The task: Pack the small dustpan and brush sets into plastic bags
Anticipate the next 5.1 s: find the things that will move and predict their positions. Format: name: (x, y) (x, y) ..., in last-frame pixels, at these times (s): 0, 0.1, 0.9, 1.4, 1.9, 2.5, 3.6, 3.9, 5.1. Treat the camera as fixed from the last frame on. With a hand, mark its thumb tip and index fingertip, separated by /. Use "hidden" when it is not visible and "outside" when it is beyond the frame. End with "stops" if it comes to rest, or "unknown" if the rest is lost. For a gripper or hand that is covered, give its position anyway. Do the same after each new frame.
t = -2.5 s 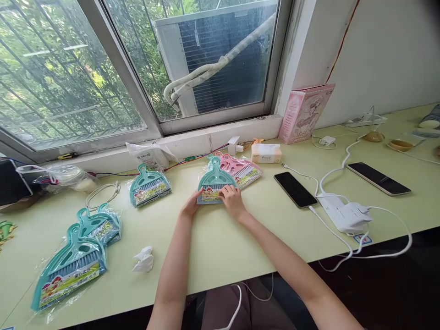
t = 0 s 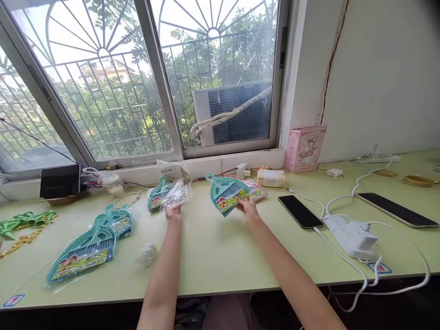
teal dustpan: (225, 190) (228, 188) (205, 196) (213, 204) (218, 208) (199, 197) (206, 214) (204, 207) (221, 214)
teal hand brush with blue bristles: (228, 193) (230, 190) (207, 202) (214, 210) (220, 212) (242, 205) (249, 212) (236, 211) (221, 218)
colorful paper label card: (232, 201) (234, 198) (233, 220) (231, 226) (231, 226) (231, 226) (231, 226) (231, 226) hidden
clear plastic bag: (173, 194) (170, 195) (185, 202) stops
right hand: (233, 198)/(240, 194) (236, 196)/(243, 194) (233, 217)/(232, 204) (237, 198)/(228, 195) (226, 201)/(228, 207) (251, 188)/(247, 197) (256, 200)/(256, 200) (236, 194)/(237, 193) (223, 203)/(224, 201)

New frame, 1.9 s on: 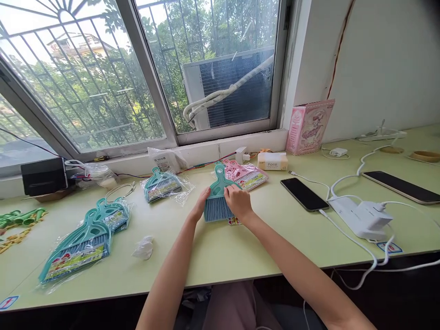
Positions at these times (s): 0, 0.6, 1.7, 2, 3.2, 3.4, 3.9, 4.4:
teal dustpan: (217, 196) (197, 186) (205, 203) (203, 195) (220, 202) (219, 202) (186, 183) (195, 185)
teal hand brush with blue bristles: (219, 200) (243, 191) (250, 198) (237, 198) (221, 206) (220, 206) (190, 183) (200, 187)
colorful paper label card: (233, 218) (233, 218) (233, 218) (233, 218) hidden hidden (212, 214) (221, 215)
left hand: (211, 187)/(217, 190) (184, 187)/(187, 190) (196, 192)/(193, 195) (192, 186)/(193, 188) (215, 193)/(216, 194) (215, 193)/(215, 193) (184, 186)/(185, 184) (194, 189)/(192, 188)
right hand: (226, 189)/(228, 194) (253, 172)/(249, 183) (257, 185)/(257, 185) (237, 180)/(237, 179) (223, 191)/(223, 188) (223, 189)/(224, 187) (216, 216)/(213, 210) (228, 214)/(226, 206)

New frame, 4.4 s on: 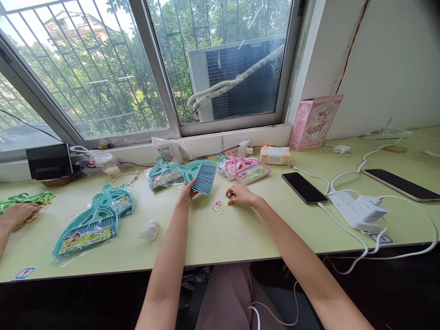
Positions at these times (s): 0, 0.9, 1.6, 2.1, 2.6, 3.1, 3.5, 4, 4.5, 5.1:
teal dustpan: (198, 175) (216, 182) (221, 185) (218, 177) (217, 176) (219, 177) (226, 174) (228, 176) (222, 181) (219, 185)
teal hand brush with blue bristles: (202, 177) (217, 186) (222, 189) (220, 181) (220, 179) (221, 180) (228, 177) (230, 177) (224, 182) (223, 186)
colorful paper label card: (223, 204) (221, 188) (224, 198) (222, 189) (225, 185) (227, 184) (233, 180) (234, 180) (230, 182) (229, 184)
clear plastic bag: (186, 178) (186, 178) (186, 178) (186, 178) (186, 178) (186, 178) (189, 177) (208, 187) (200, 179) (202, 170)
left hand: (197, 179)/(195, 178) (210, 186)/(211, 183) (220, 192)/(221, 186) (214, 189)/(213, 181) (216, 189)/(214, 178) (216, 187)/(216, 181) (198, 189)/(202, 185) (205, 188)/(205, 183) (194, 183)/(196, 183) (193, 176)/(193, 177)
right hand: (229, 204)/(227, 196) (226, 185)/(225, 187) (223, 190)/(230, 191) (233, 176)/(236, 170) (226, 184)/(229, 179) (229, 182)/(230, 180) (235, 180)/(238, 178) (237, 180)/(239, 178) (232, 182)/(233, 178) (230, 184)/(232, 180)

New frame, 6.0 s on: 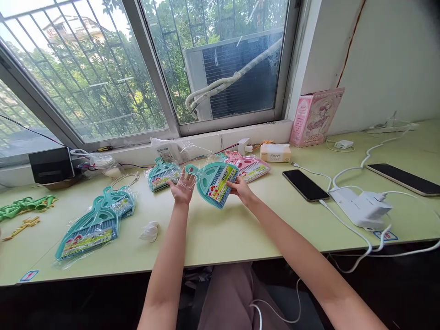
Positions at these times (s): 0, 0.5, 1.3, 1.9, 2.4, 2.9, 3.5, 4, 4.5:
teal dustpan: (214, 181) (220, 171) (224, 169) (226, 167) (203, 187) (209, 178) (226, 168) (234, 166) (246, 163)
teal hand brush with blue bristles: (217, 182) (222, 174) (226, 172) (228, 170) (207, 188) (211, 181) (228, 171) (235, 169) (248, 166)
colorful paper label card: (222, 184) (227, 178) (230, 175) (232, 174) (214, 192) (221, 185) (232, 177) (238, 175) (250, 171)
clear plastic bag: (192, 160) (211, 159) (211, 158) (210, 162) (196, 173) (204, 165) (222, 166) (231, 165) (245, 166)
left hand: (167, 179)/(184, 167) (203, 176)/(210, 175) (207, 179)/(207, 174) (214, 196)/(217, 187) (187, 172)/(204, 166) (199, 173)/(213, 173) (223, 184)/(210, 171) (233, 185)/(226, 176) (240, 189)/(238, 199)
right hand: (223, 181)/(226, 178) (229, 177)/(231, 175) (231, 177)/(235, 175) (233, 176)/(237, 174) (215, 190)/(217, 186) (220, 183)/(222, 180) (235, 177)/(238, 175) (241, 175)/(245, 175) (251, 173)/(254, 171)

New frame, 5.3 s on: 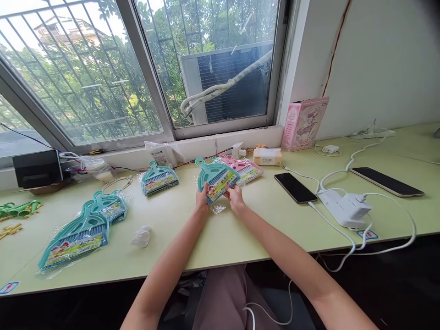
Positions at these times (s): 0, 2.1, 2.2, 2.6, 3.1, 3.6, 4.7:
teal dustpan: (215, 177) (198, 178) (197, 178) (206, 183) (210, 180) (212, 177) (215, 175)
teal hand brush with blue bristles: (218, 180) (200, 180) (199, 180) (207, 185) (211, 182) (214, 180) (217, 179)
colorful paper label card: (222, 185) (203, 185) (202, 185) (209, 190) (213, 188) (216, 187) (218, 187)
clear plastic bag: (217, 182) (199, 180) (198, 180) (206, 185) (210, 182) (213, 180) (216, 179)
left hand: (208, 180)/(209, 181) (198, 188)/(196, 184) (195, 189)/(194, 185) (202, 193)/(201, 188) (207, 192)/(205, 190) (210, 192)/(210, 186) unknown
right hand: (224, 184)/(227, 182) (231, 182)/(222, 173) (228, 184)/(222, 170) (221, 186)/(221, 184) (226, 178)/(224, 178) (230, 179)/(228, 179) (234, 181)/(233, 181)

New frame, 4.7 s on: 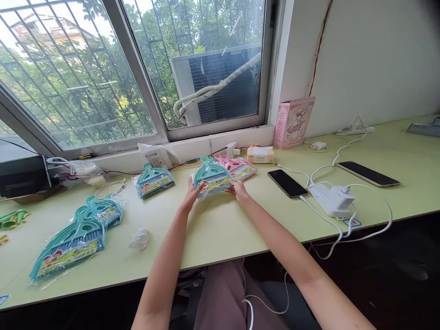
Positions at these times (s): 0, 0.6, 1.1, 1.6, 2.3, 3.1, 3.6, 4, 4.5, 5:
teal dustpan: (211, 175) (214, 172) (211, 172) (207, 170) (211, 171) (212, 171) (212, 172) (221, 165) (241, 167) (240, 167)
teal hand brush with blue bristles: (212, 179) (215, 175) (211, 175) (208, 174) (212, 176) (214, 174) (213, 175) (223, 168) (242, 169) (242, 168)
colorful paper label card: (214, 186) (216, 182) (212, 183) (209, 182) (213, 185) (216, 182) (216, 181) (228, 173) (244, 174) (244, 173)
clear plastic bag: (212, 179) (215, 175) (211, 175) (208, 174) (212, 175) (213, 174) (213, 176) (223, 168) (242, 169) (241, 168)
right hand: (229, 180)/(228, 179) (231, 180)/(231, 179) (226, 180)/(225, 179) (224, 178)/(222, 178) (226, 176)/(223, 176) (230, 170)/(226, 175) (211, 185)/(210, 190) (227, 173)/(233, 183) (242, 175)/(243, 181) (237, 174)/(237, 181)

